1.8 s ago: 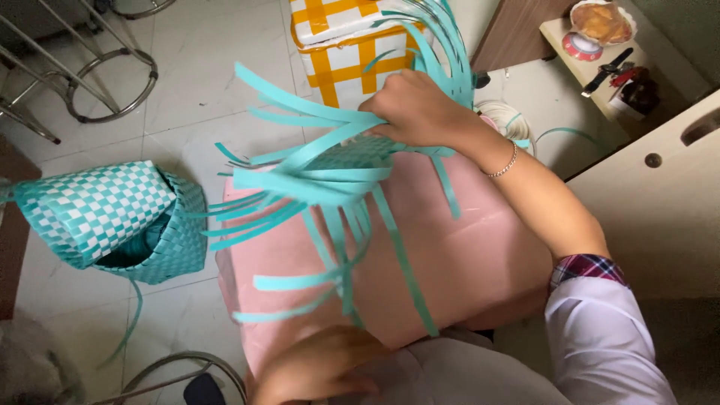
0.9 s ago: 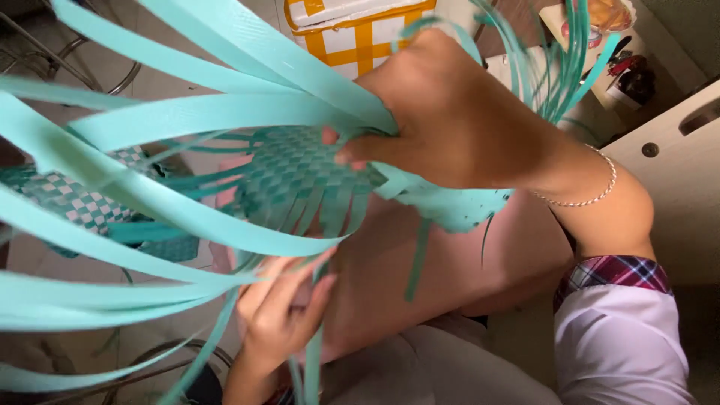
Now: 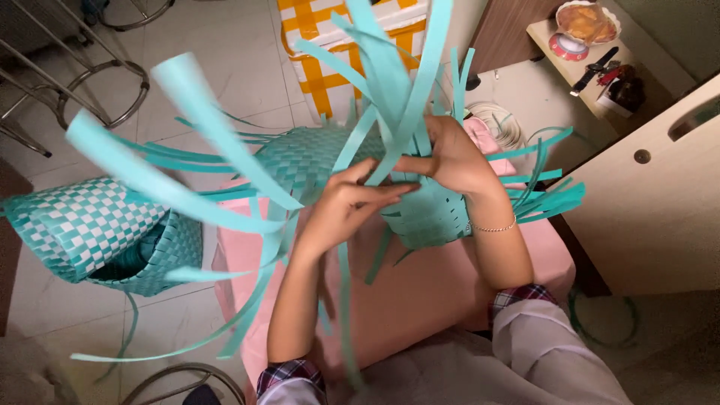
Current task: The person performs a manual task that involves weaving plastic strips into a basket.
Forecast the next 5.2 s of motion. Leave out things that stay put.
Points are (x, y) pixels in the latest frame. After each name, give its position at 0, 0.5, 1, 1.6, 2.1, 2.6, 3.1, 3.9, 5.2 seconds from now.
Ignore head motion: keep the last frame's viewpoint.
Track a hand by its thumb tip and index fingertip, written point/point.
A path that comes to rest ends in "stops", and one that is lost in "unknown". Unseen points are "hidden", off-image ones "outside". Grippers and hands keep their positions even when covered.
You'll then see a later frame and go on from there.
partly woven teal plastic-strip basket: (377, 180) (373, 184) (370, 185) (370, 191) (366, 190) (370, 191) stops
left hand: (394, 195)/(408, 190) (399, 189)/(397, 173) (376, 176)/(371, 161) (369, 171)/(366, 171) (365, 176)/(366, 174) (378, 176)/(367, 188) (360, 166)/(352, 149) (371, 164)/(358, 170) (351, 158)/(342, 170)
right hand: (386, 164)/(386, 142) (399, 167)/(399, 141) (403, 164)/(403, 165) (393, 188)/(409, 172) (394, 194)/(401, 182) (381, 183)/(375, 139) (385, 177)/(383, 94) (374, 165)/(368, 82) (382, 173)/(378, 165)

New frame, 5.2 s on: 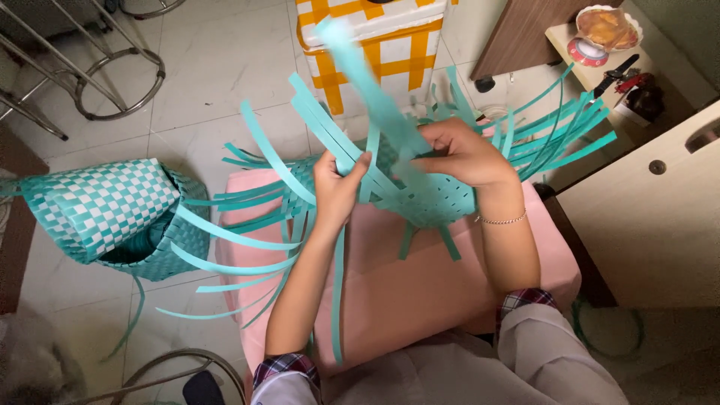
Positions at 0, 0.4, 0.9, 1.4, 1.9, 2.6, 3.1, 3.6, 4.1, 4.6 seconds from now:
partly woven teal plastic-strip basket: (387, 186) (388, 186) (388, 184) (389, 184) (390, 182) (392, 182) (392, 180) (392, 175) (392, 173) (397, 176)
left hand: (367, 154)/(358, 166) (373, 164)/(365, 170) (379, 160)/(371, 147) (366, 156)/(362, 147) (370, 160)/(360, 159) (375, 160)/(351, 170) (362, 152)/(344, 129) (331, 141)/(303, 120) (322, 133)/(254, 122) (404, 180)/(396, 159)
right hand: (399, 170)/(395, 162) (396, 157)/(396, 153) (399, 152)/(394, 149) (405, 154)/(405, 150) (396, 144)/(393, 144) (404, 126)/(388, 128) (401, 137)/(407, 151) (414, 139)/(423, 146) (420, 141)/(418, 134) (414, 152)/(407, 144)

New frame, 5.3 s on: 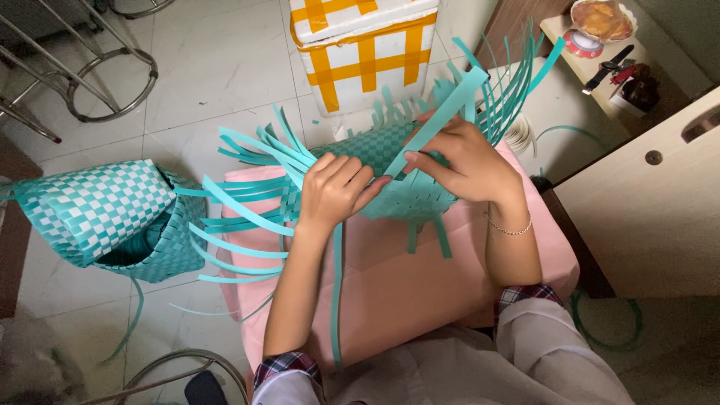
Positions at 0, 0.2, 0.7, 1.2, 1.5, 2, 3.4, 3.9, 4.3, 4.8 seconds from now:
left hand: (385, 175)/(361, 184) (391, 179)/(369, 180) (393, 184)/(378, 181) (374, 164)/(377, 163) (378, 168)/(379, 164) (374, 165)/(368, 163) (384, 171)/(383, 153) (365, 163)/(343, 139) (357, 165)/(341, 150) (358, 159)/(350, 164)
right hand: (407, 154)/(401, 160) (406, 156)/(408, 161) (413, 154)/(414, 151) (438, 135)/(435, 125) (429, 144)/(422, 134) (448, 166)/(450, 151) (411, 127)/(408, 119) (458, 78)/(451, 78) (460, 86)/(453, 87) (464, 85)/(460, 85)

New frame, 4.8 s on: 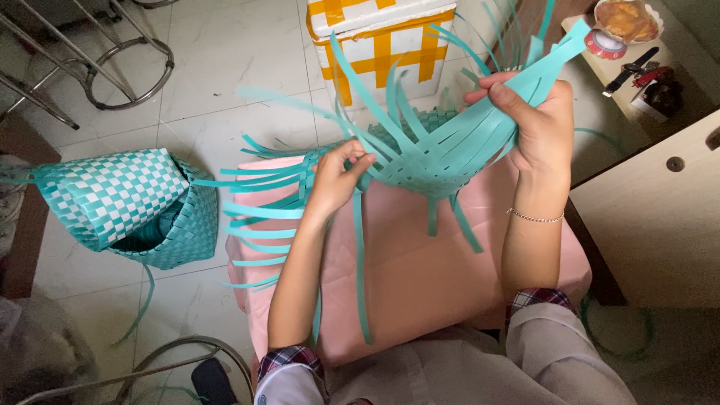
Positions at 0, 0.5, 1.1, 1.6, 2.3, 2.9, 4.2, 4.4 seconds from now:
partly woven teal plastic-strip basket: (405, 161) (405, 160) (408, 159) (410, 156) (415, 154) stops
left hand: (373, 157)/(365, 161) (366, 154)/(308, 123) (351, 136)/(334, 141) (342, 131)/(241, 147) (386, 163)/(385, 166) (393, 159)/(392, 163) (393, 164)/(392, 164) (386, 151)/(373, 123)
right hand: (488, 85)/(483, 85) (492, 84)/(485, 83) (499, 90)/(492, 87) (498, 87)/(491, 86) (504, 90)/(496, 84) (498, 94)/(489, 89) (494, 93)/(486, 91) (482, 104)/(476, 102)

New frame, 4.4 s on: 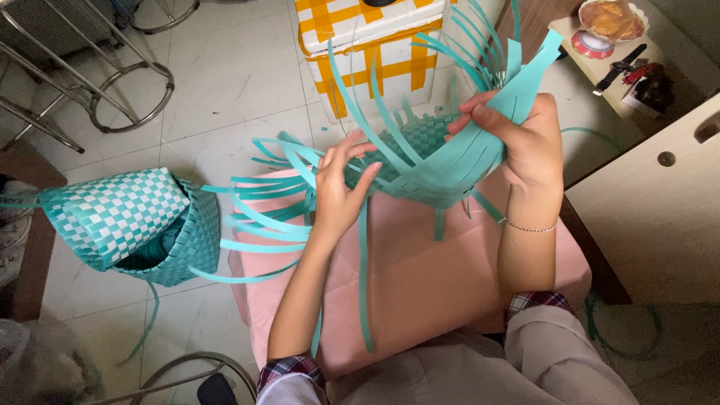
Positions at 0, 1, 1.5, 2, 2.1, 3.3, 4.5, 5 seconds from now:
partly woven teal plastic-strip basket: (407, 164) (409, 165) (412, 166) (411, 168) (411, 168) (396, 174) (390, 169) (402, 160)
left hand: (378, 163)/(363, 136) (395, 174)/(398, 155) (393, 174)/(393, 163) (395, 178)/(397, 182) (395, 179)/(391, 185) (414, 204)/(415, 187) (380, 206)/(357, 181) (378, 178)/(365, 172)
right hand: (464, 115)/(458, 113) (455, 117)/(446, 114) (454, 117)/(445, 115) (462, 123)/(451, 125) (468, 117)/(452, 124) (414, 155)/(414, 115) (401, 149)/(408, 131) (452, 117)/(450, 111)

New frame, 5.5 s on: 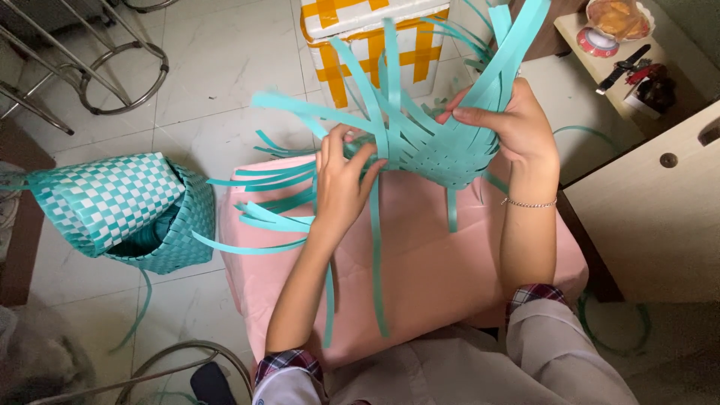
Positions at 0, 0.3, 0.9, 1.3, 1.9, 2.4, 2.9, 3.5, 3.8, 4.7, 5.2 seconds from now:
partly woven teal plastic-strip basket: (405, 150) (406, 152) (400, 158) (394, 161) (393, 161) (396, 157) (396, 155) (397, 157) (395, 156) (404, 151) (407, 148)
left hand: (382, 158)/(372, 155) (380, 151)/(355, 143) (342, 138)/(333, 109) (317, 133)/(297, 114) (347, 141)/(312, 107) (348, 142)/(285, 99) (350, 139)/(294, 102) (373, 151)/(341, 121) (362, 144)/(319, 107) (404, 164)/(406, 163) (394, 172)/(393, 180)
right hand: (452, 112)/(450, 111) (442, 130)/(442, 122) (420, 159)/(418, 151) (419, 176)/(413, 170) (419, 189)/(410, 184) (421, 147)/(420, 137) (424, 121)/(442, 73) (373, 161)/(373, 143) (403, 138)/(432, 80) (438, 131)/(479, 58) (381, 183)/(361, 151)

